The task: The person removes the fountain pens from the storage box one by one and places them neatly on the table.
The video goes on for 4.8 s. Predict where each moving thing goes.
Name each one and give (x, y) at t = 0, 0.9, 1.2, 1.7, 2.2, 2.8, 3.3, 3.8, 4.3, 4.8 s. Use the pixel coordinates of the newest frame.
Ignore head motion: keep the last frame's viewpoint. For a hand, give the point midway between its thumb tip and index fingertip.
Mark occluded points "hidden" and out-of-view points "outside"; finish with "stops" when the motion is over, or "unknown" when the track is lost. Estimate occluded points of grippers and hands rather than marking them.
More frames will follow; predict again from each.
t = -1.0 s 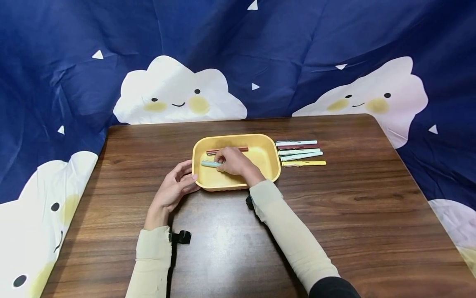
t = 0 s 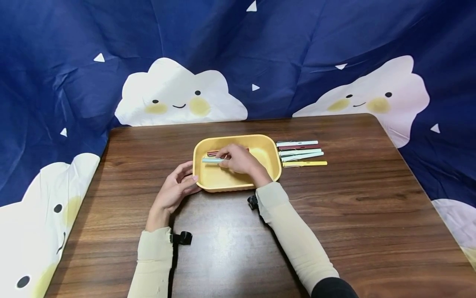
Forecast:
light blue fountain pen: (223, 161) (235, 156) (241, 153) (249, 149) (258, 147) (266, 146) (277, 144) (286, 143) (293, 141) (295, 140)
right hand: (224, 162) (235, 156) (241, 154) (248, 149) (257, 146) (265, 145) (277, 143) (286, 143) (293, 140) (296, 139)

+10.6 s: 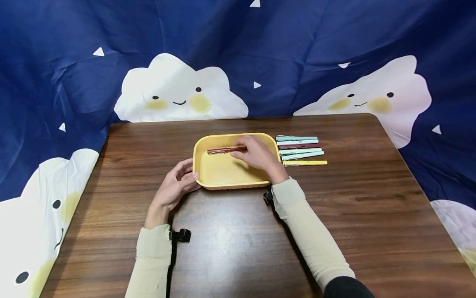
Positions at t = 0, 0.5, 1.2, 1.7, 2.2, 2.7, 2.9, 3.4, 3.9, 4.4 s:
dark red fountain pen: (228, 150) (228, 150) (229, 158) (229, 159) (229, 158) (229, 156) (232, 154) (237, 153) (243, 153) (250, 152)
right hand: (237, 150) (230, 153) (230, 159) (230, 161) (229, 160) (230, 159) (233, 157) (238, 155) (244, 156) (251, 154)

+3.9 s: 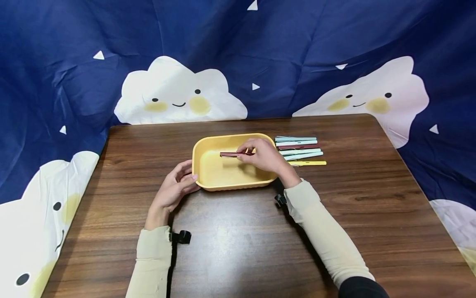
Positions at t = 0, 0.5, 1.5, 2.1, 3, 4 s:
dark red fountain pen: (242, 154) (249, 153) (263, 153) (274, 155) (292, 158) (303, 167)
right hand: (243, 157) (250, 155) (264, 155) (276, 156) (295, 160) (304, 167)

